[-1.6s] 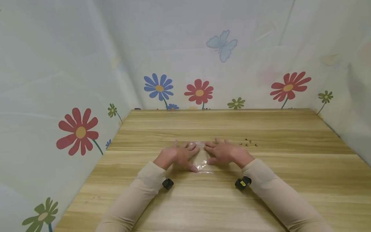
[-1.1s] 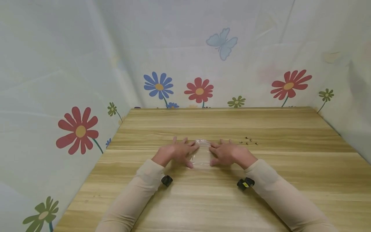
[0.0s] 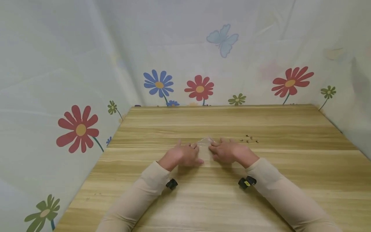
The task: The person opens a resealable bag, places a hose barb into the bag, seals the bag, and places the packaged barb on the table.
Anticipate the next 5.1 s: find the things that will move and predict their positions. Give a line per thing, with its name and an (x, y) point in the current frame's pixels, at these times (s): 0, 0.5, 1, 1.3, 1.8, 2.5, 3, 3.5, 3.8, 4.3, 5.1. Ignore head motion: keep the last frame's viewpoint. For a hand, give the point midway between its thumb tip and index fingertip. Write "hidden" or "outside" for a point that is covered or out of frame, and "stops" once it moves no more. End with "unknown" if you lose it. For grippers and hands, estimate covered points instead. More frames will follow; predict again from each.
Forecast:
left hand: (197, 153) (194, 149) (194, 149) (198, 150) (199, 151) (198, 153) (198, 154) (200, 150) (200, 147) (200, 144) (202, 143)
right hand: (206, 151) (208, 155) (209, 156) (211, 156) (212, 156) (216, 143) (210, 148) (205, 148) (203, 148) (202, 146) (200, 148)

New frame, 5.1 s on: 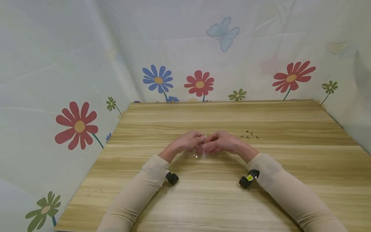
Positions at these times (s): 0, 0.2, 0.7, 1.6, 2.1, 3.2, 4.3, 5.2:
right hand: (200, 145) (201, 146) (201, 146) (203, 145) (205, 142) (205, 141) (207, 139) (207, 139)

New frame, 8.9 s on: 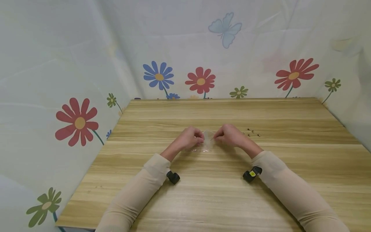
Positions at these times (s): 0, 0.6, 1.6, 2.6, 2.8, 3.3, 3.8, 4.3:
small black hose barb: (259, 135) (259, 135) (259, 135) (258, 135) (258, 135) (251, 130) (231, 129) (218, 133)
right hand: (210, 139) (209, 139) (235, 123) (251, 133) (251, 133) (245, 127) (225, 128) (214, 132)

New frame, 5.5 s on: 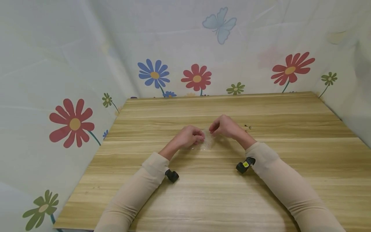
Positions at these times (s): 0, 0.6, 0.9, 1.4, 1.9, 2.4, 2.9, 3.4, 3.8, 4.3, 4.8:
small black hose barb: (250, 128) (250, 128) (250, 128) (250, 128) (250, 128) (250, 128) (250, 126) (245, 121) (223, 123) (209, 128) (208, 131)
right hand: (207, 133) (208, 132) (208, 130) (220, 121) (236, 121) (242, 124) (244, 124) (239, 120) (219, 121) (205, 127) (204, 129)

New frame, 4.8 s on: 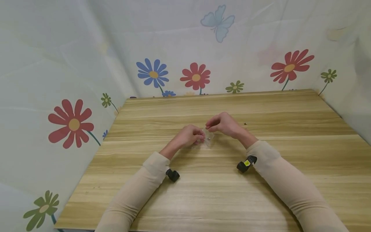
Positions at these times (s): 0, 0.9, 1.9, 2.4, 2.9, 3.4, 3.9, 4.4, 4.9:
small black hose barb: (207, 130) (207, 131) (209, 137) stops
small black hose barb: (245, 124) (245, 124) (245, 124) (245, 124) (245, 124) (244, 124) (243, 122) (236, 121) (223, 124)
right hand: (203, 128) (203, 129) (224, 119) (238, 119) (240, 123) (238, 123) (237, 119) (230, 119) (219, 121)

